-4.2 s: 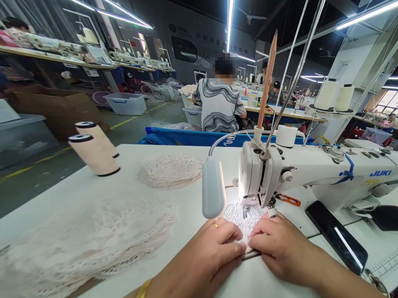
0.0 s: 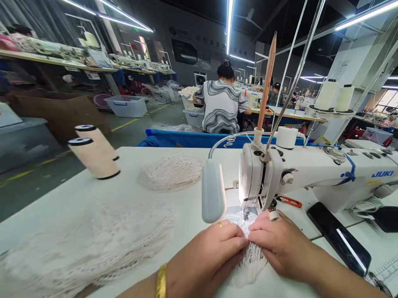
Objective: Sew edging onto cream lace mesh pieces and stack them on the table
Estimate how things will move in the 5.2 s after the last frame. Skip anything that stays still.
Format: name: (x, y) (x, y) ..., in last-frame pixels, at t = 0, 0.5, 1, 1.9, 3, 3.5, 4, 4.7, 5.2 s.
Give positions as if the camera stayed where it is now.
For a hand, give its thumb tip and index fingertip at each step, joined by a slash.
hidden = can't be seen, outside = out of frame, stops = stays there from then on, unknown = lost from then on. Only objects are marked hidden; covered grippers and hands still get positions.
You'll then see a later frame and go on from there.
cream lace mesh piece: (250, 250) (251, 244) (246, 228) (243, 214) (238, 212) (218, 254) (235, 268) (242, 271) (240, 272)
left hand: (238, 246)/(248, 256) (237, 246)/(245, 252) (240, 250)/(247, 262) (232, 236)/(246, 242) (229, 230)/(235, 220) (211, 221)/(213, 214) (230, 234)/(233, 243) (229, 240)/(238, 251) (231, 237)/(238, 246)
right hand: (264, 239)/(257, 249) (265, 238)/(255, 247) (263, 247)/(256, 258) (264, 238)/(252, 244) (258, 239)/(240, 245) (229, 292)/(224, 290) (240, 268)/(241, 248) (251, 245)/(249, 255) (248, 248)/(249, 257)

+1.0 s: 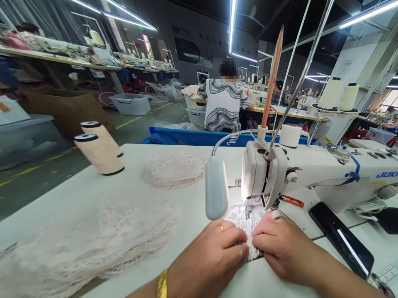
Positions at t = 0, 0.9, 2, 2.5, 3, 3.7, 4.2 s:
cream lace mesh piece: (248, 226) (245, 212) (240, 210) (220, 251) (237, 266) (244, 269) (242, 270)
left hand: (242, 248)/(249, 260) (234, 234)/(248, 241) (230, 228)/(236, 218) (213, 219)/(215, 212) (232, 232)/(235, 241) (231, 238)/(240, 249) (233, 235)/(240, 244)
right hand: (265, 245)/(258, 256) (265, 236)/(254, 243) (259, 238)/(242, 243) (231, 289)/(225, 287) (242, 266)/(243, 246) (253, 243)/(251, 253) (250, 246)/(251, 255)

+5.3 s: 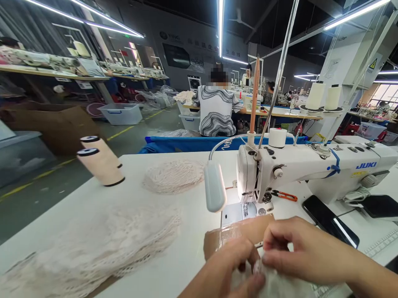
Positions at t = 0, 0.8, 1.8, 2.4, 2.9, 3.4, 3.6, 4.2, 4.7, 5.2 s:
cream lace mesh piece: (261, 277) (255, 255) (256, 239) (250, 215) (252, 214) (250, 222) (249, 219) (247, 216) (246, 213) (235, 209)
right hand: (264, 266)/(270, 266) (254, 233)/(252, 239) (259, 222)/(251, 226) (256, 225)/(255, 232) (251, 229)/(253, 236) (249, 243)/(256, 242) (251, 237)/(256, 239) (253, 231)/(255, 235) (254, 226)/(246, 218) (257, 225)/(251, 226)

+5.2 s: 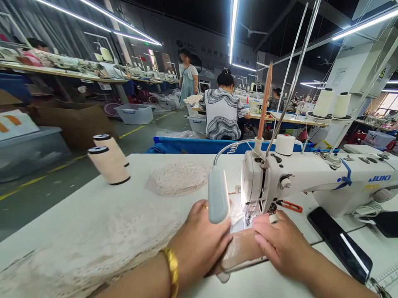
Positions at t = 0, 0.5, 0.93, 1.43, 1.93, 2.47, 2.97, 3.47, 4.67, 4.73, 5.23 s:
cream lace mesh piece: (237, 217) (239, 230) (236, 229) (235, 225) (235, 212) (238, 212) hidden hidden (178, 182) stops
cream lace mesh piece: hidden hidden hidden hidden hidden hidden hidden hidden (122, 258) (135, 250) (138, 252)
left hand: (227, 229)/(227, 235) (236, 250)/(242, 263) (240, 250)/(248, 261) (238, 251)/(248, 263) (236, 236)/(247, 243) (236, 227)/(240, 230) unknown
right hand: (260, 236)/(254, 238) (261, 249)/(251, 255) (264, 246)/(256, 251) (263, 247)/(253, 253) (261, 234)/(249, 227) (262, 232)/(249, 229) (262, 231)/(249, 231) (262, 230)/(249, 231) (258, 230)/(248, 236) (259, 230)/(248, 236) (254, 246)/(242, 256)

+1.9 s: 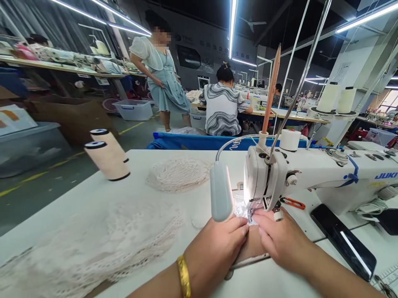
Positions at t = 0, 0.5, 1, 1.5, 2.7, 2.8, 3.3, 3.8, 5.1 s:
cream lace mesh piece: (238, 209) (240, 208) hidden hidden (179, 176) stops
cream lace mesh piece: hidden hidden hidden hidden (124, 253) (137, 246) (140, 247) (234, 271) (277, 297)
left hand: (239, 232)/(249, 239) (238, 223)/(243, 226) unknown
right hand: (264, 231)/(251, 223) (264, 228)/(252, 225) (264, 227)/(252, 227) (264, 226)/(251, 227) (261, 226)/(250, 231) (261, 226)/(250, 232) (256, 241)/(244, 251) (249, 295)/(224, 258) outside/(269, 275)

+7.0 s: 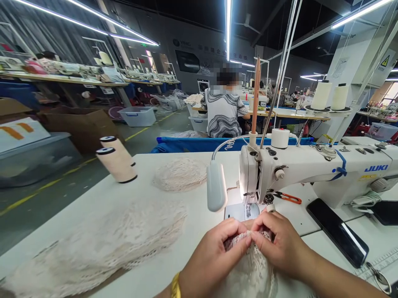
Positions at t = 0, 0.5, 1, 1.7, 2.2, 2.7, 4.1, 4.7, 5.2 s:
cream lace mesh piece: (249, 265) (253, 264) (253, 259) (254, 255) (251, 245) (249, 238) (247, 223) (247, 222) (247, 215)
right hand: (252, 235)/(254, 240) (255, 225)/(250, 226) (261, 227)/(256, 234) (262, 223)/(258, 229) (260, 238)/(253, 237) (255, 230)/(257, 240) (251, 236)/(261, 245) (251, 236)/(250, 230) (259, 221)/(252, 229)

